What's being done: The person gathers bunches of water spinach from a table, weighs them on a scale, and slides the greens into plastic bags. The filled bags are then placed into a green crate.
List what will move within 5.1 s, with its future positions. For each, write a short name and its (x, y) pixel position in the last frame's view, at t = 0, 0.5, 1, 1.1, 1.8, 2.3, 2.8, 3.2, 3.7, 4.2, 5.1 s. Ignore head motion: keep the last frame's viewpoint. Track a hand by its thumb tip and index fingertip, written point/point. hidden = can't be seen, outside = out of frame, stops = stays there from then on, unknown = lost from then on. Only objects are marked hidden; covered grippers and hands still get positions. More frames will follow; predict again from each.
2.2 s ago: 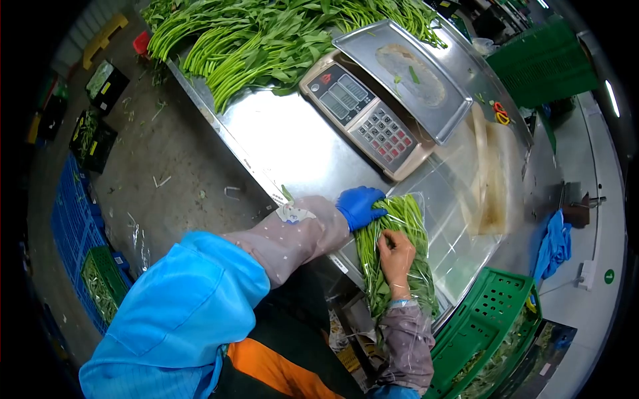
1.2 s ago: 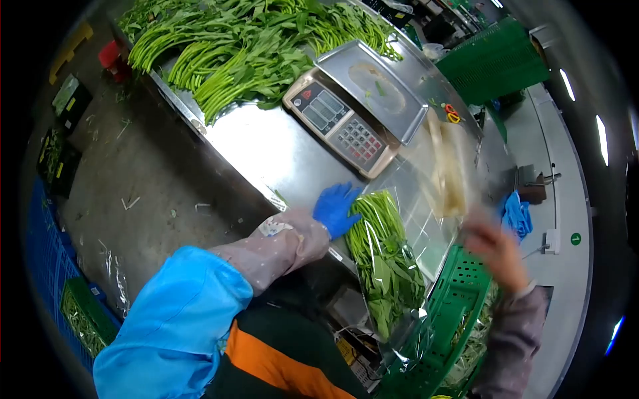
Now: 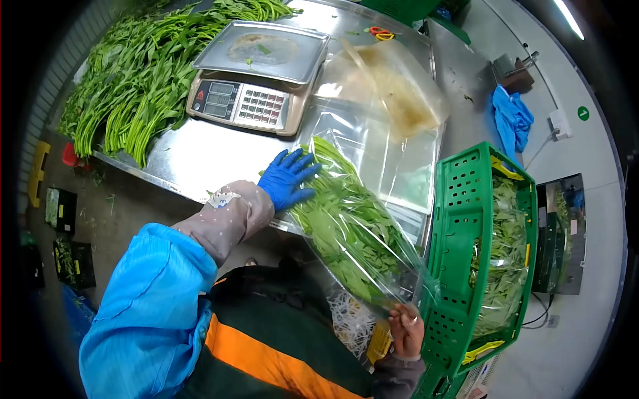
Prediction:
clear bag of water spinach: (351, 227) (347, 225) (353, 225) (355, 231) (321, 192) (313, 206) (308, 209) (304, 211) (307, 212) (311, 208) (308, 212)
right hand: (411, 319)/(407, 307) (382, 355)/(379, 342) (431, 298)/(443, 265) (449, 292)/(462, 242) (308, 342)/(308, 315) (340, 315)/(356, 304) (255, 298)/(261, 280) (242, 302)/(239, 300) (311, 306)/(332, 299) (318, 314)/(334, 303) (341, 336)/(350, 327)

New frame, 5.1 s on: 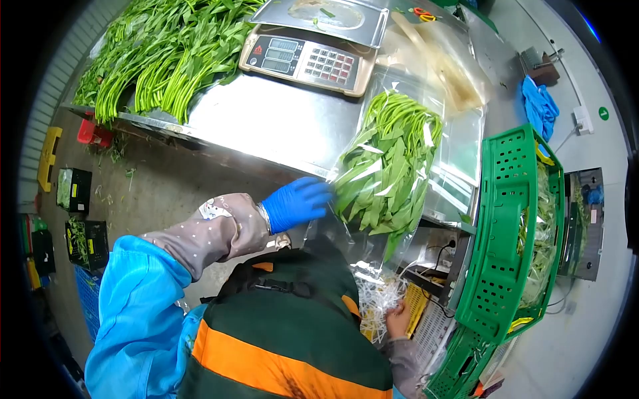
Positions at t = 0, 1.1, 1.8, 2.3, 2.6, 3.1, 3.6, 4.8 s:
clear bag of water spinach: (387, 170) (445, 110) (374, 156) (376, 164) (375, 162) (376, 155) (368, 158) (581, 205)
left hand: (310, 212)/(324, 211) outside (329, 164)/(319, 156) (337, 156)/(336, 160) (333, 163)/(333, 154) (330, 126)/(326, 112) (318, 149)/(304, 110) (515, 114)/(531, 87)
right hand: (390, 307)/(398, 298) (567, 86)/(559, 85) (415, 204)/(410, 210) (428, 191)/(422, 198) (436, 181)/(429, 190) (429, 157)/(431, 159) (402, 171)/(411, 167) (601, 223)/(596, 220)

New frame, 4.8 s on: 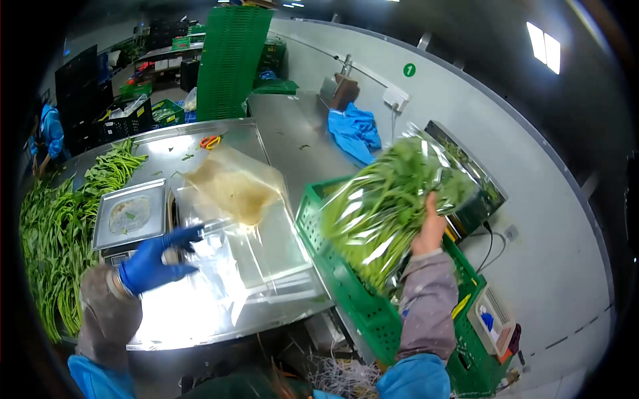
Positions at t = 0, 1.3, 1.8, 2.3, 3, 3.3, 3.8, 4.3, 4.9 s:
bunch of water spinach: (85, 297) (85, 297) (84, 289) (79, 274) (60, 241) (92, 162) (120, 205) (115, 205) (115, 205)
bunch of water spinach: hidden (70, 296) (70, 296) (70, 296) (70, 296) (70, 296) (79, 295) (80, 295) (89, 298)

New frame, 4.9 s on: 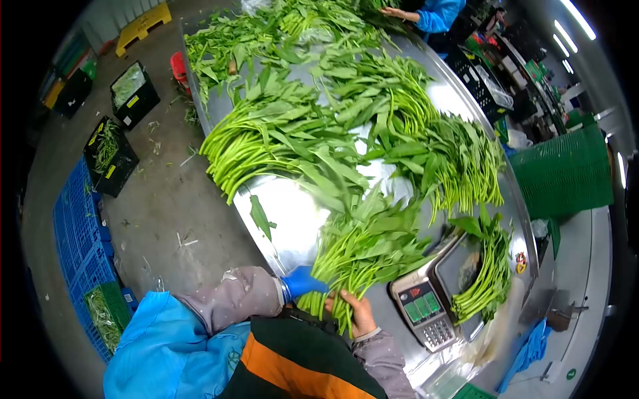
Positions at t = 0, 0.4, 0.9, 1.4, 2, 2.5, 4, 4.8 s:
stained translucent wrapping sheet: (497, 329) (497, 329) (497, 329) (497, 329) (497, 329) (497, 329) (500, 348) (495, 352)
bunch of water spinach: (354, 254) (357, 255) (317, 170) (356, 232) (364, 244) (362, 265) (375, 226) (375, 226)
small bunch of water spinach: (377, 257) (376, 265) (486, 302) (495, 281) (491, 291) (491, 291) hidden hidden
left hand: (329, 286)/(331, 277) (334, 297)/(331, 288) (320, 231)/(323, 227) (349, 291)/(346, 282) (357, 317)/(358, 302) (344, 325)/(348, 313) (481, 338)/(490, 332) (464, 333)/(471, 329)
right hand: (342, 291)/(339, 288) (333, 308)/(338, 296) (483, 343)/(477, 333) (485, 284)/(479, 282) (370, 320)/(370, 309) (357, 322)/(356, 313) (489, 348)/(497, 343) (519, 322)/(524, 313)

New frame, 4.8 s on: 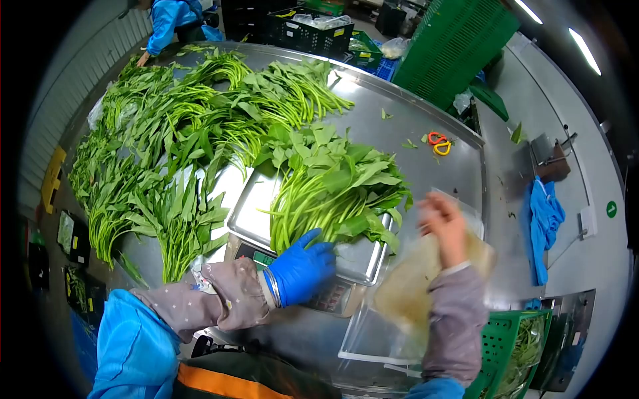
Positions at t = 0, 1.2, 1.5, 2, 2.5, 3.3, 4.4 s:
stained translucent wrapping sheet: (424, 279) (420, 300) stops
bunch of water spinach: (329, 190) (329, 190) (329, 190) (329, 190) (329, 190) (379, 220) (449, 259)
single water spinach stalk: hidden (325, 280) (318, 309) (250, 291) (266, 131) hidden hidden
left hand: (320, 281)/(329, 271) (335, 254)/(343, 242) (327, 331)/(329, 333) (271, 316)/(287, 319) (282, 177)/(278, 179) (364, 287)/(372, 233) (441, 281)/(423, 255)
right hand: (426, 215)/(430, 197) (321, 335)/(322, 325) (316, 380)/(313, 370) outside (361, 238)/(362, 237) (382, 255)/(373, 238) (455, 277)/(455, 272)

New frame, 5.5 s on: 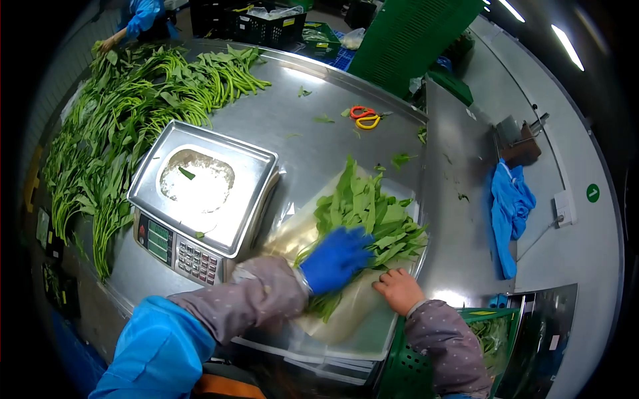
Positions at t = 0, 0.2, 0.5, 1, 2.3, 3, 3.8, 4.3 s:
stained translucent wrapping sheet: (339, 274) (339, 275) (315, 319) hidden (336, 398) outside outside outside
bunch of water spinach: (357, 234) (350, 241) (344, 287) hidden (347, 363) (342, 355) (338, 347) outside
empty clear plastic bag: (305, 334) (305, 334) (305, 334) (305, 334) (300, 285) (313, 263) (299, 280) (316, 300)
left hand: (355, 261)/(364, 246) (301, 213)/(302, 203) (326, 259)/(354, 238) (256, 384)/(279, 380) (292, 349)/(297, 330) (285, 339)/(288, 332) (279, 335)/(282, 319) (277, 356)/(303, 347)
right hand: (386, 292)/(379, 288) (387, 288)/(382, 285) (356, 332)/(352, 328) outside (357, 363)/(362, 345) unknown

